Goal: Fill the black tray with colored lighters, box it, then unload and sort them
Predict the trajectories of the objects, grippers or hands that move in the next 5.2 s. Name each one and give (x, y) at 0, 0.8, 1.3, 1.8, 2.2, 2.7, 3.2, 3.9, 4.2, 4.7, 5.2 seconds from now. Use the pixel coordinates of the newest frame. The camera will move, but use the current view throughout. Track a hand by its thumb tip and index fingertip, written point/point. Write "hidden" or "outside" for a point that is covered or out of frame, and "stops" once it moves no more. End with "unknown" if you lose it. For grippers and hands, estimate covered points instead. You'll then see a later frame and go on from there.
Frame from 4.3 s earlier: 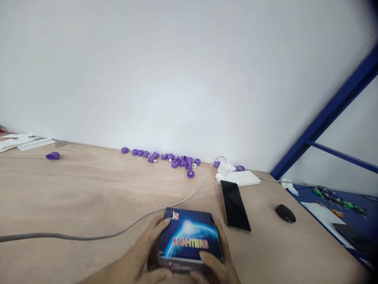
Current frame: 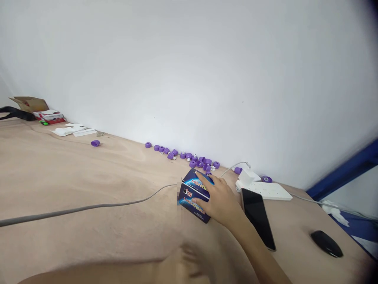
blue cardboard lighters box: (196, 196) (192, 236) (189, 236) (191, 235) stops
left hand: outside (174, 269)/(209, 217) (203, 239)/(204, 208) (202, 236)/(206, 208) (202, 236)/(207, 208) outside/(210, 210) stops
right hand: (194, 198)/(197, 173) (206, 229)/(203, 225) (204, 220)/(204, 205) (212, 220)/(212, 213) (210, 214)/(208, 206) (213, 210)/(199, 199) (209, 210)/(199, 202) (207, 208)/(210, 213) (209, 209)/(211, 212) (223, 229)/(217, 212) (217, 253)/(215, 222)

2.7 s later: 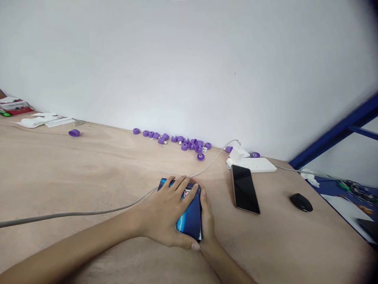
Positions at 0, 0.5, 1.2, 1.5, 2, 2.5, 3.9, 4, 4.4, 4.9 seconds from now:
right hand: (204, 187)/(191, 179) (200, 188)/(191, 181) (198, 186)/(202, 190) (200, 187)/(202, 189) (214, 202)/(209, 189) (209, 223)/(207, 197) (203, 212)/(197, 210) (203, 224)/(203, 232) (190, 260)/(203, 246) (203, 220)/(205, 228)

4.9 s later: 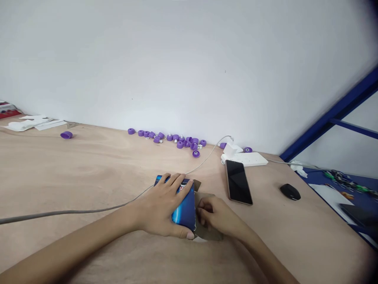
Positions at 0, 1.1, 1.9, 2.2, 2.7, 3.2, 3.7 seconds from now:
blue cardboard lighters box: (180, 206) (172, 206) stops
left hand: (193, 239)/(194, 181) (153, 240)/(155, 171) (153, 234)/(156, 172) (151, 234)/(155, 173) (152, 238)/(156, 175) (153, 236)/(158, 175) (151, 234)/(159, 176)
right hand: (199, 213)/(200, 220) (193, 209)/(193, 217) (194, 210)/(196, 216) stops

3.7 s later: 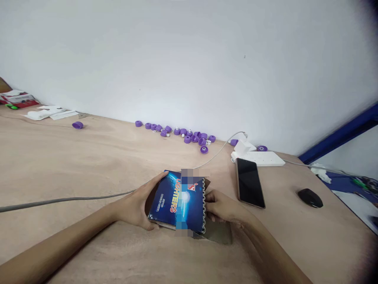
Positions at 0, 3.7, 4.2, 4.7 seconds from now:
blue cardboard lighters box: (177, 204) (199, 200) (189, 191) (190, 193)
black tray of lighters: (204, 207) hidden hidden (219, 219)
left hand: (155, 228)/(165, 171) (195, 242)/(225, 183) (181, 225)/(213, 161) (177, 218)/(209, 151)

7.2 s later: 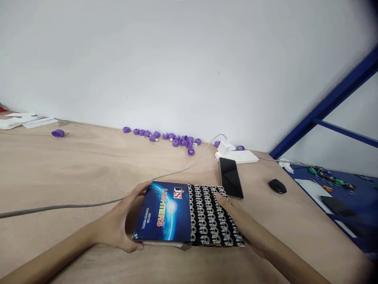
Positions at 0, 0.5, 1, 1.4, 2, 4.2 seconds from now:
blue cardboard lighters box: (163, 213) (141, 212) (138, 228) (142, 190) (158, 154) (168, 146)
black tray of lighters: (214, 215) (206, 216) (200, 218) (197, 223) (198, 221) (200, 216)
brown cardboard insert: hidden hidden hidden (205, 225) (191, 146) hidden
left hand: (137, 248)/(147, 182) (117, 246)/(128, 184) (114, 256)/(122, 197) (104, 221)/(125, 165) (142, 160)/(160, 164) (167, 200)/(173, 184)
right hand: (214, 190)/(205, 191) (211, 190)/(206, 186) (205, 190)/(203, 199) (203, 191)/(204, 203) (186, 156)/(194, 168) (234, 207)/(221, 191)

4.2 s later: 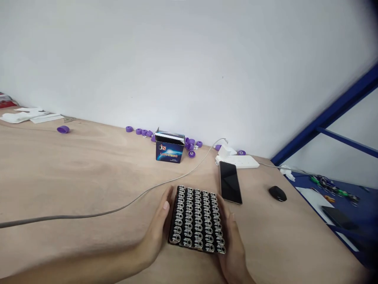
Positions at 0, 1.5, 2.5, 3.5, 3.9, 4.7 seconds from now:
black tray of lighters: (197, 219) (188, 189) (184, 184) stops
red lighter: hidden hidden (169, 196) (167, 199) (172, 244) (171, 238)
left hand: (165, 201)/(173, 186) (179, 206)/(176, 168) outside/(210, 276) (168, 185)/(163, 188) (187, 237)/(186, 244) (173, 206)/(188, 231)
right hand: (232, 212)/(220, 195) (193, 205)/(201, 176) (205, 240)/(198, 246) (199, 235)/(192, 233) (207, 225)/(200, 222) (176, 178)/(177, 180)

